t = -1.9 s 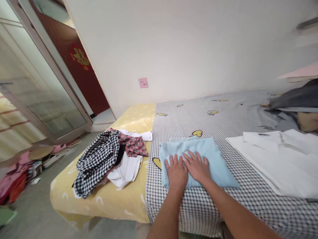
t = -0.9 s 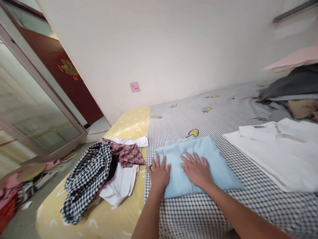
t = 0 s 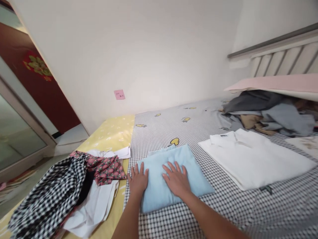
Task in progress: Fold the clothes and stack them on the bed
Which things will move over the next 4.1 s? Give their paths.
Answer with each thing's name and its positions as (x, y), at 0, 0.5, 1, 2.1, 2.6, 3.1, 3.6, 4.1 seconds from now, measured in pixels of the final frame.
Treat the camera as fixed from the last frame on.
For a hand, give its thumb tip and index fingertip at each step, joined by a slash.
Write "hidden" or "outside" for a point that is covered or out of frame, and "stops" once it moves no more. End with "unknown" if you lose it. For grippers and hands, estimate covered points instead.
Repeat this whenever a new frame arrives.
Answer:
light blue collared shirt: (170, 178) (170, 178) (170, 178) (161, 151) (184, 179) (182, 184) stops
left hand: (146, 169)/(142, 163) (137, 186)/(133, 176) (136, 191)/(132, 182) (134, 192)/(129, 185) stops
right hand: (164, 174)/(163, 166) (180, 188)/(175, 176) (204, 206)/(199, 184) (162, 146)/(161, 140) (191, 178)/(187, 173) (208, 209)/(204, 202) (200, 162)/(201, 168) (205, 168)/(193, 153)

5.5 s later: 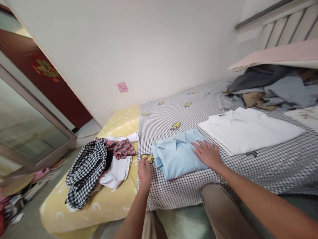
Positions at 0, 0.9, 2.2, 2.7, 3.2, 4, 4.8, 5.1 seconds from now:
left hand: (145, 161)/(148, 157) (161, 162)/(162, 167) (172, 157)/(164, 152) (172, 157)/(165, 151) (172, 157)/(165, 150) (160, 181)/(160, 174) (163, 165)/(164, 178) (168, 167)/(167, 177)
right hand: (195, 150)/(193, 143) (195, 148)/(193, 143) (194, 131)/(191, 131) (194, 133)/(195, 133) (193, 148)/(189, 141) (198, 156)/(193, 150) (212, 151)/(213, 153) unknown

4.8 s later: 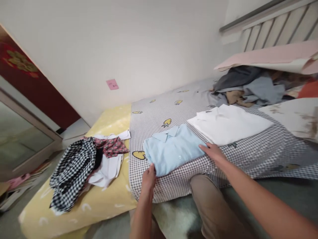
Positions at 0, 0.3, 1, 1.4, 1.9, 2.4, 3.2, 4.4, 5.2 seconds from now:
left hand: (153, 161)/(155, 173) (158, 162)/(157, 172) (159, 173)/(157, 185) (155, 158)/(153, 151) (168, 158)/(165, 150) (167, 157)/(165, 149) (171, 158)/(165, 151) (147, 161)/(149, 161) (151, 160)/(153, 158)

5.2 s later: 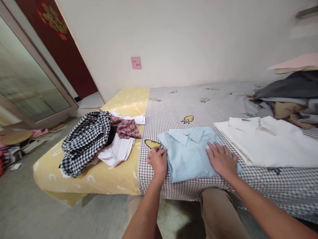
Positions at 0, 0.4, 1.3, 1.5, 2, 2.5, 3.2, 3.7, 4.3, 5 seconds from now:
left hand: (164, 152)/(167, 151) (166, 151)/(168, 150) (158, 158)/(159, 153) (158, 156)/(158, 148) (166, 146)/(170, 147) (168, 163)/(170, 160) (174, 144)/(165, 137) (171, 146)/(162, 138) stops
right hand: (209, 149)/(209, 143) (209, 149)/(209, 143) (209, 149)/(209, 143) (209, 149)/(209, 143) (209, 149)/(209, 144) (209, 149)/(209, 143) (208, 149)/(208, 143) (209, 149)/(208, 142) (226, 171)/(221, 158) (213, 136)/(212, 132)

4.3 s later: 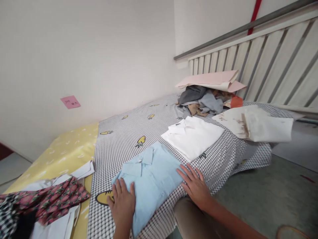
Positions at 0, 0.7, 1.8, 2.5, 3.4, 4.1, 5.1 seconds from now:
right hand: (183, 181)/(176, 170) (163, 152)/(163, 148) (162, 151)/(161, 143) (158, 156)/(158, 150) (147, 168)/(142, 160) (147, 169)/(142, 166) (147, 169)/(142, 166)

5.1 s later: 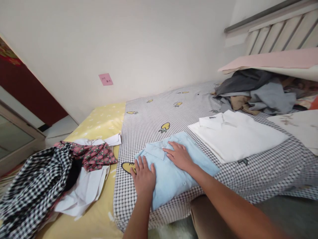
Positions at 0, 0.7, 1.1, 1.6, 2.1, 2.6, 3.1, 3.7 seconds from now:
light blue collared shirt: (174, 168) (174, 168) (174, 168) (174, 168) (174, 168) (176, 168) (177, 167) (168, 165)
left hand: (151, 165)/(143, 157) (151, 165)/(143, 157) (151, 165)/(143, 157) (139, 194)/(144, 186) (144, 197)/(151, 201) (154, 192)/(152, 195) (142, 191)/(153, 190) (148, 167)/(147, 167)
right hand: (168, 154)/(163, 149) (167, 154)/(163, 147) (192, 161)/(186, 152) (228, 185)/(223, 178) (194, 214)/(192, 209) (192, 210)/(186, 205) (192, 209)/(185, 204) (205, 184)/(197, 186)

